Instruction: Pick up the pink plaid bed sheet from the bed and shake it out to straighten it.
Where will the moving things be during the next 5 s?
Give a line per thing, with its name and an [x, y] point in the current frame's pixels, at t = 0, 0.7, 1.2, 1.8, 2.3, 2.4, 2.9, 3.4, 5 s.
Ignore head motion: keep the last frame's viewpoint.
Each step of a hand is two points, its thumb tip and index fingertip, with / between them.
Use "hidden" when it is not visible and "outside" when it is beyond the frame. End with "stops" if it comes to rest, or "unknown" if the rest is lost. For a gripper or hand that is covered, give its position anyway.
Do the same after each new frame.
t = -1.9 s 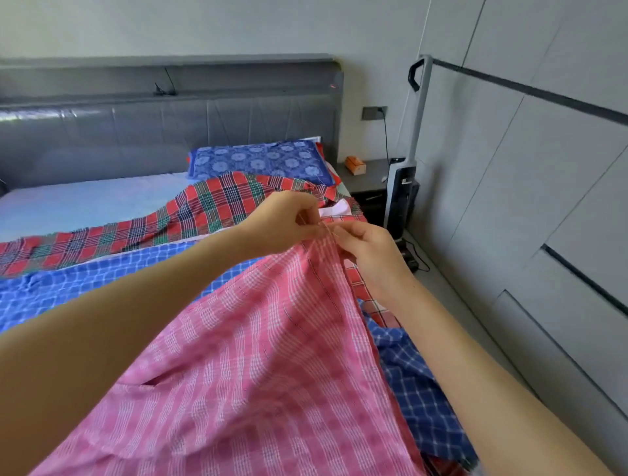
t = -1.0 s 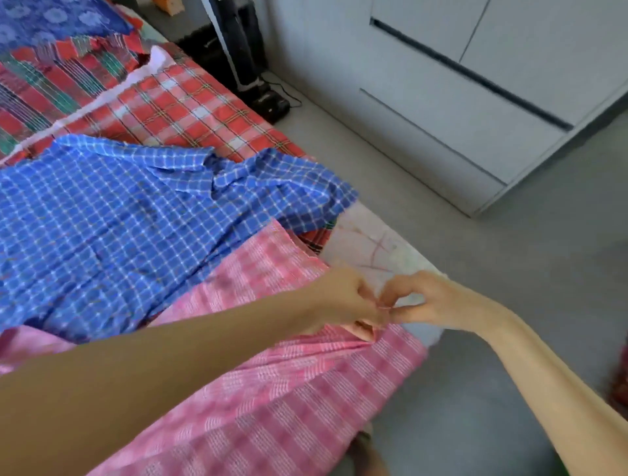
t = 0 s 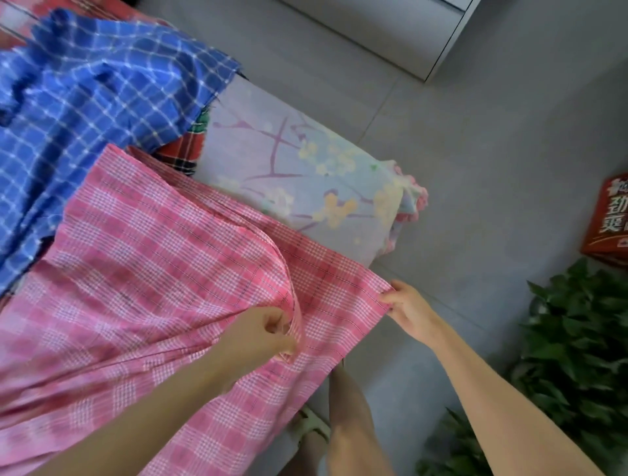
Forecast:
pink plaid bed sheet: [167, 314] outside outside hidden hidden hidden hidden hidden hidden
left hand: [294, 349]/[274, 338] outside outside unknown
right hand: [373, 300]/[370, 297] [193, 439]/[190, 469] outside unknown

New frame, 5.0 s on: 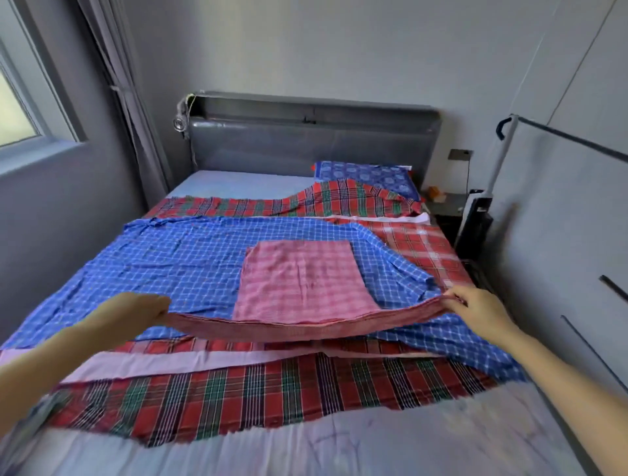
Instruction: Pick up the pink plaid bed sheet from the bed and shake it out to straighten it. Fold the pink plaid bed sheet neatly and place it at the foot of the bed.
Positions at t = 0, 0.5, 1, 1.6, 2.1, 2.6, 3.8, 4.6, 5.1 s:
pink plaid bed sheet: [304, 294] [320, 397] outside [294, 391] [297, 354] [288, 352] [285, 337] stops
right hand: [442, 301]/[445, 308] [489, 460]/[500, 475] outside [402, 320]/[406, 329] [372, 313]/[374, 313] [244, 317]/[248, 309] [273, 315]/[273, 319] [275, 301]/[270, 300] [281, 306]/[283, 308]

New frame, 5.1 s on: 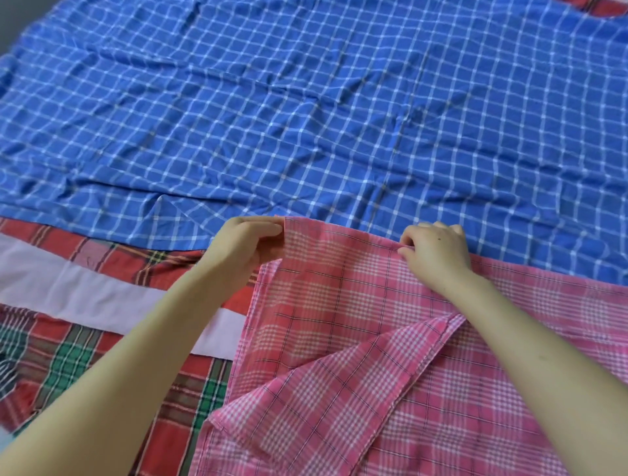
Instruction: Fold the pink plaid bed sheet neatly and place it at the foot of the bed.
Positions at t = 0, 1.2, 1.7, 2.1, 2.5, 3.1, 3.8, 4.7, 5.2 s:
pink plaid bed sheet: [402, 358] [391, 364] [392, 357] [428, 383] [422, 407] [433, 394] [409, 438] [462, 415] [428, 338]
left hand: [279, 235]/[302, 229] [263, 329]/[256, 337] [279, 233]/[267, 241] [349, 340]/[331, 350] [358, 387]/[356, 349] [275, 229]/[276, 227] [211, 447]/[174, 450] [218, 313]/[223, 321] [259, 229]/[258, 236]
right hand: [398, 240]/[402, 245] [348, 231]/[344, 208] [357, 241]/[345, 224] [481, 338]/[447, 306] [516, 337]/[501, 321] outside outside outside outside

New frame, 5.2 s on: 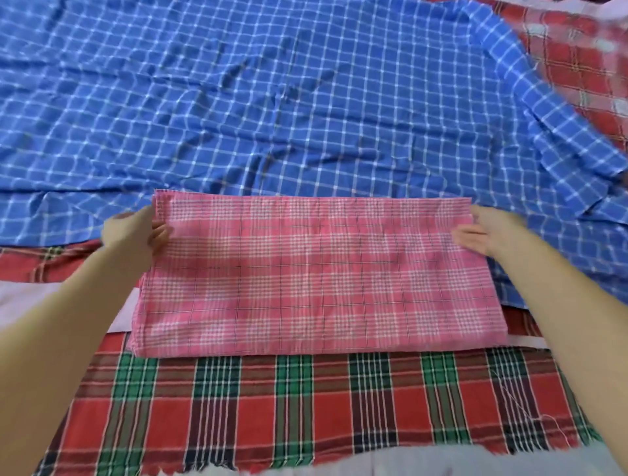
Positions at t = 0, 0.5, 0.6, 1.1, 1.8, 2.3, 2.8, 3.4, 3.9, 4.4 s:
pink plaid bed sheet: [316, 275] [320, 268] [319, 279] [299, 434] [232, 442] [243, 440] [164, 455] [178, 425] outside outside
left hand: [150, 207]/[152, 215] [163, 309]/[157, 313] [149, 327]/[144, 326] outside outside [240, 444]/[236, 462] outside outside outside outside
right hand: [466, 206]/[464, 215] [467, 316]/[476, 320] [478, 342]/[484, 337] outside outside/[275, 446] outside/[355, 460] outside outside/[197, 473] outside outside

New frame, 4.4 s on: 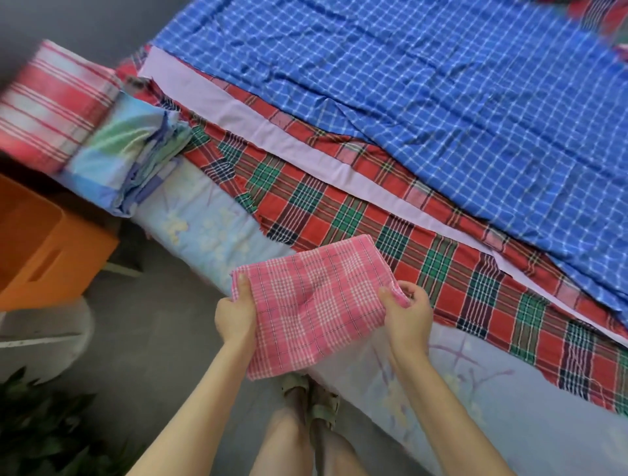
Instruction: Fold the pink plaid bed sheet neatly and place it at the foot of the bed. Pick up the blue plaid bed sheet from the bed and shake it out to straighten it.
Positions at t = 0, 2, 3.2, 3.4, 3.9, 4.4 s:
pink plaid bed sheet: [314, 304] [144, 112] [144, 112] hidden hidden hidden
blue plaid bed sheet: [442, 108] outside [438, 29] [459, 33] [527, 107] [610, 147]
left hand: [238, 272]/[248, 308] [149, 34]/[143, 29] outside outside outside outside/[622, 127]
right hand: [383, 284]/[391, 281] [254, 90]/[270, 73] [342, 49]/[362, 58] [389, 79]/[408, 90] outside outside

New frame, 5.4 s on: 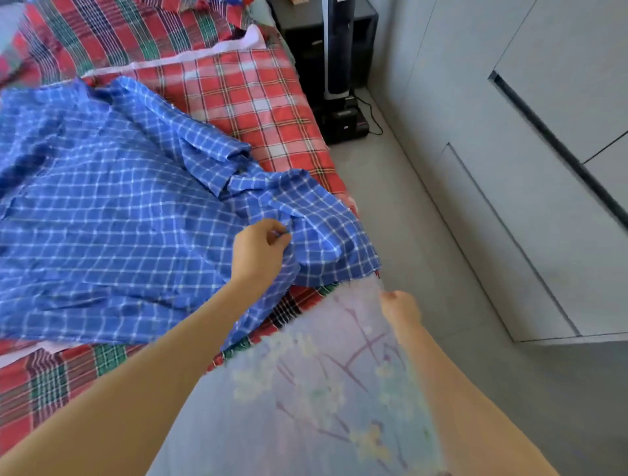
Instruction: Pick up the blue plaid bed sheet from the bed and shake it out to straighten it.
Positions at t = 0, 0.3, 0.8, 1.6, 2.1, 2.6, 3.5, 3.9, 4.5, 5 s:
blue plaid bed sheet: [147, 216] [183, 214] [128, 221] hidden hidden hidden hidden hidden hidden hidden
left hand: [287, 231]/[286, 236] [247, 252]/[251, 258] [154, 271]/[165, 269] unknown
right hand: [386, 294]/[382, 308] [370, 264]/[376, 279] [375, 248]/[384, 252] unknown

